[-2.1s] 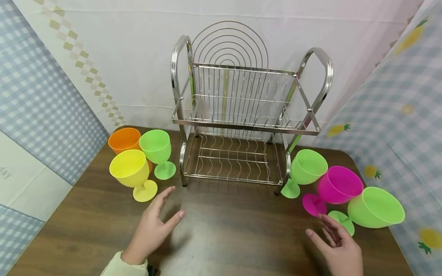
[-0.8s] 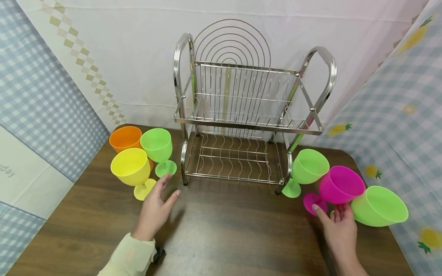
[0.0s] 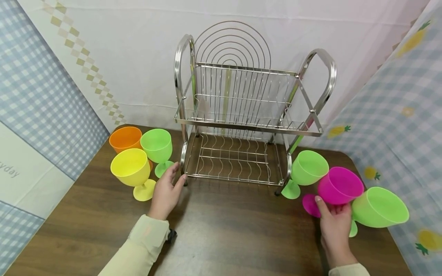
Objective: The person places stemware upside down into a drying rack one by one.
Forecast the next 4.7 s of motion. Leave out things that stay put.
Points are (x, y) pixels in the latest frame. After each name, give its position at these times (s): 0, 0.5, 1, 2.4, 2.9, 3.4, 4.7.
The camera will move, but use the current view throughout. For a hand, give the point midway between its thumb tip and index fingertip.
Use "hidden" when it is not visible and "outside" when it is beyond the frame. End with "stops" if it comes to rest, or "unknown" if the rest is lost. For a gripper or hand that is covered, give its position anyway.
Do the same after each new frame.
pink plastic goblet: (335, 190) (335, 190) (336, 194) (305, 212) (291, 214) (280, 218) (262, 229)
left hand: (184, 168) (188, 168) (187, 168) (184, 169) (190, 178) (207, 189) (247, 227)
right hand: (326, 192) (328, 192) (328, 196) (305, 214) (295, 219) (287, 222) (268, 229)

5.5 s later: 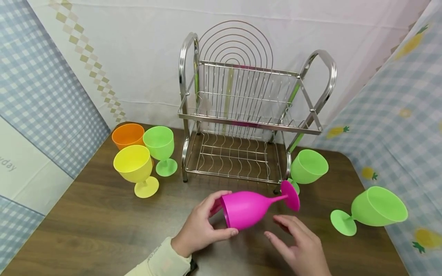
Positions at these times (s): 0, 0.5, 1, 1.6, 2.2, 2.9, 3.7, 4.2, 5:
pink plastic goblet: (256, 207) (264, 214) (267, 218) (280, 209) (302, 196) (319, 173) (325, 128) (332, 100) (305, 81)
left hand: (236, 211) (239, 215) (242, 220) (226, 201) (182, 165) (187, 162) stops
right hand: (270, 222) (275, 212) unknown

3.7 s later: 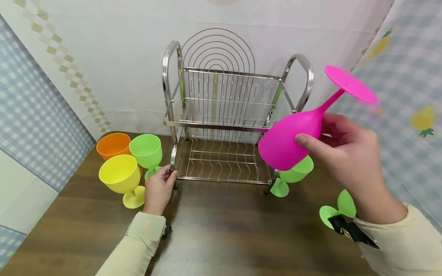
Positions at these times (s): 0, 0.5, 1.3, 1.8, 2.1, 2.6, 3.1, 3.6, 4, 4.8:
pink plastic goblet: (304, 129) (308, 103) (284, 84) (275, 94) (273, 98) stops
right hand: (306, 129) (311, 99) (283, 80) (275, 90) (275, 96) (274, 99) (273, 99) (274, 96) (282, 98) (307, 136)

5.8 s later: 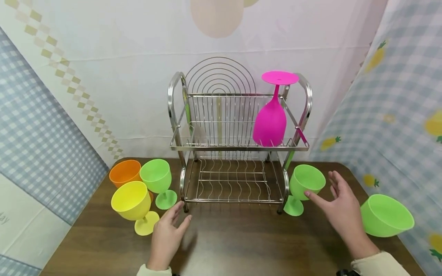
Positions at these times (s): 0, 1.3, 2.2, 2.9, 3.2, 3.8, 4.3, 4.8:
green plastic goblet: (304, 187) (307, 189) (291, 212) (259, 245) (254, 254) (254, 239) (248, 228) (255, 236)
left hand: (189, 208) (221, 228) (224, 232) (234, 242) (238, 248) (233, 240) (224, 230) (232, 237)
right hand: (320, 179) (313, 184) (293, 211) (256, 244) (247, 252) (249, 241) (267, 242) (260, 235)

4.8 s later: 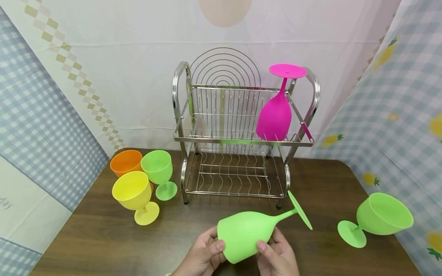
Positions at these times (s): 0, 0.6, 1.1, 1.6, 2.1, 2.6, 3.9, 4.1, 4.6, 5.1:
green plastic goblet: (256, 231) (274, 218) (287, 199) (277, 161) (255, 129) (251, 107) stops
left hand: (232, 231) (221, 220) (193, 198) (182, 188) (185, 183) (186, 187) stops
right hand: (260, 230) (276, 217) (290, 198) (280, 164) (257, 131) (252, 106) (250, 107) (253, 106) stops

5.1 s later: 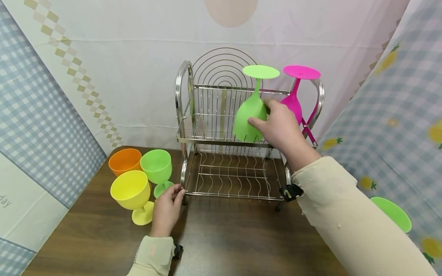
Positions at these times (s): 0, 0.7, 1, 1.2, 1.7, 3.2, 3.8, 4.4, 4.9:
green plastic goblet: (392, 213) (392, 213) (392, 213) (392, 213) (392, 213) (392, 213) (372, 218) (362, 211) (362, 213)
right hand: (258, 109) (265, 112) (269, 117) (272, 123) (303, 147) (391, 239) (376, 219) (375, 216) (361, 209)

